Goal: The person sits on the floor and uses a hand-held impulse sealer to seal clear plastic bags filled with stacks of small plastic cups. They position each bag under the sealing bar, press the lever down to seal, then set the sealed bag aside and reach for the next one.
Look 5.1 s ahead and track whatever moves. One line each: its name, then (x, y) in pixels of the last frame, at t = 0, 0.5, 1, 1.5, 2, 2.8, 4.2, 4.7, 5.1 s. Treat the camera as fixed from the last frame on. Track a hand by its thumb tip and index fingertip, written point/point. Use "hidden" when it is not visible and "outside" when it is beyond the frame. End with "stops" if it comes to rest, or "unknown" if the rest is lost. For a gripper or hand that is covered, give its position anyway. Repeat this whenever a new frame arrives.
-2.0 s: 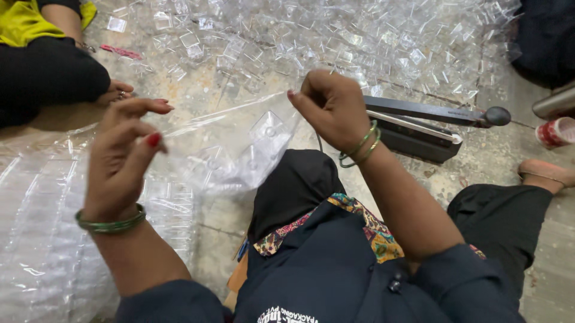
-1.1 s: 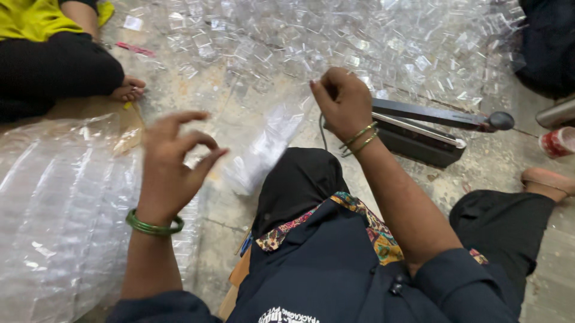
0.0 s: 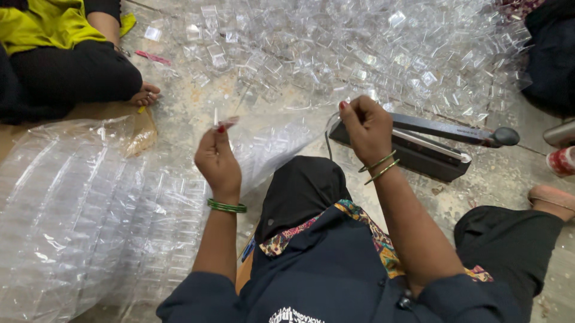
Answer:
clear bag of stacked plastic cups: (268, 148) (274, 141) (278, 139) (448, 150) (492, 229) (456, 229) (406, 202) (406, 208) (406, 209)
black impulse sealer with lever: (413, 145) (413, 145) (413, 145) (413, 145) (413, 145) (413, 145) (409, 138) (401, 143) (401, 144)
left hand: (220, 124)/(232, 119) (212, 124)/(225, 119) (224, 100)/(236, 100) (515, 74)/(516, 100) (549, 122)/(535, 126) (469, 136)/(458, 139) (386, 122)/(381, 124) (390, 131)/(383, 133) (388, 131)/(381, 133)
right hand: (343, 105)/(350, 118) (351, 98)/(354, 114) (346, 129)/(365, 97) (353, 185)/(369, 180) (476, 267)/(481, 257) (469, 276)/(464, 267) (493, 110)/(484, 121) (465, 139)/(460, 154) (463, 140)/(459, 156)

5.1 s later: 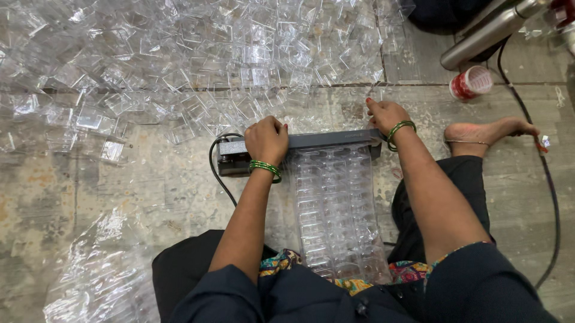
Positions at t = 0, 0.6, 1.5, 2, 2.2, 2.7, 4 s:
clear bag of stacked plastic cups: (337, 202) (331, 200) (403, 225) (422, 239) (472, 255) outside outside
black impulse sealer with lever: (301, 148) (303, 151) (301, 166) stops
left hand: (285, 125)/(280, 131) (283, 120)/(271, 116) (348, 249)/(348, 207) (355, 252)/(361, 211) (337, 254)/(345, 218) (290, 230)/(296, 208) (263, 217)/(263, 205)
right hand: (367, 101)/(370, 115) (372, 88)/(378, 94) (400, 265)/(411, 230) (422, 293)/(444, 256) (469, 307)/(484, 285) outside outside

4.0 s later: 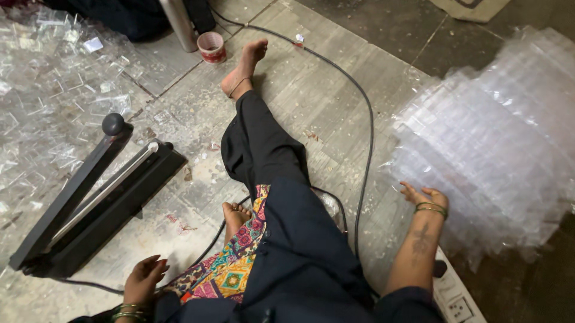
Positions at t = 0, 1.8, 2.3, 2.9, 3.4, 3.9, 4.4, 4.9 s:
clear bag of stacked plastic cups: (463, 161) hidden hidden hidden hidden hidden hidden (381, 215)
clear bag of stacked plastic cups: outside outside outside outside outside outside outside (104, 241)
left hand: (163, 259)/(162, 251) (103, 283)/(93, 278) outside outside outside outside outside (15, 291)/(21, 292)

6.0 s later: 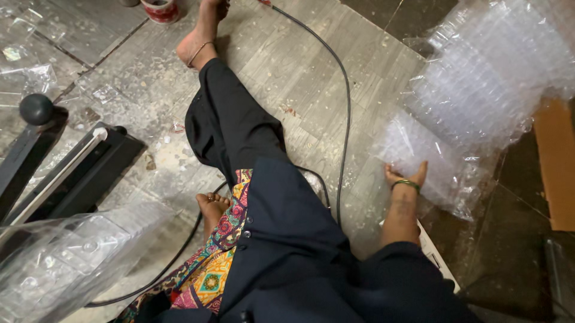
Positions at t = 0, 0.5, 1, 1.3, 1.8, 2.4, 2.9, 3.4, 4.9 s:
clear bag of stacked plastic cups: (427, 164) (481, 132) (492, 71) (498, 66) (499, 56) hidden hidden hidden hidden
clear bag of stacked plastic cups: (76, 260) (74, 256) (82, 257) (80, 255) (94, 257) (81, 250) (60, 258) (113, 210) (161, 189)
left hand: (196, 186)/(209, 194) (194, 191)/(203, 200) (195, 192)/(203, 201) (198, 190)/(205, 198) (197, 188)/(205, 198) outside outside (0, 259)/(1, 248) (22, 156)/(16, 159)
right hand: (428, 154)/(405, 158) (477, 137)/(475, 137) (531, 49)/(506, 70) (532, 61)/(509, 79) (555, 36)/(512, 78) (356, 72)/(336, 67) (77, 174)/(66, 182) (172, 210)/(144, 162) (187, 170)/(182, 163)

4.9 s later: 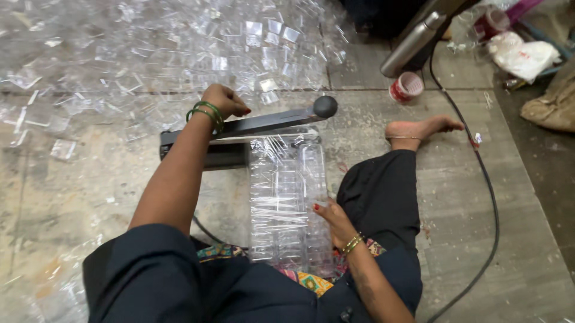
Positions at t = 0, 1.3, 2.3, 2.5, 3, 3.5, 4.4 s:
clear bag of stacked plastic cups: (287, 199) (278, 193) (286, 197) (283, 199) (275, 199) (271, 200) (330, 215)
black impulse sealer with lever: (243, 139) (249, 138) (247, 142) (246, 142) (244, 141) (246, 143) (242, 157)
left hand: (248, 110)/(243, 108) (233, 109)/(227, 113) (238, 118)/(233, 121) (236, 119)/(231, 122) (234, 120)/(224, 123) (245, 186)/(221, 181) (281, 244)/(287, 195)
right hand: (317, 206)/(313, 196) (331, 82)/(329, 81) (326, 113)/(324, 113) (324, 114)/(322, 114) (312, 110)/(321, 116) (315, 104)/(333, 95) (338, 265)/(348, 223)

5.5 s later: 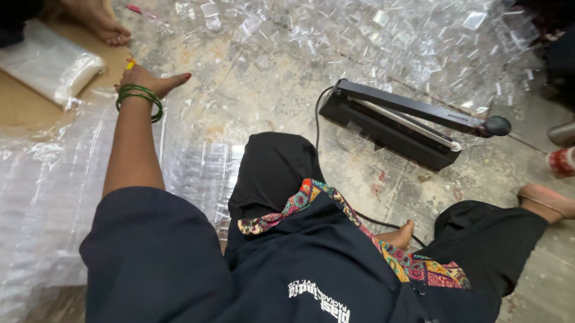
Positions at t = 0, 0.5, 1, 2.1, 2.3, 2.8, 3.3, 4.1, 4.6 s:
clear bag of stacked plastic cups: (162, 161) (139, 142) (435, 114) (432, 205) (441, 204) (447, 201) (454, 232) (381, 205) (371, 188)
left hand: (193, 79)/(140, 69) (152, 40)/(149, 49) outside (421, 190)/(441, 127) (426, 177)/(428, 172) (495, 168)/(502, 179) (540, 133)/(526, 135) (391, 115)/(384, 113) (371, 100)/(364, 99)

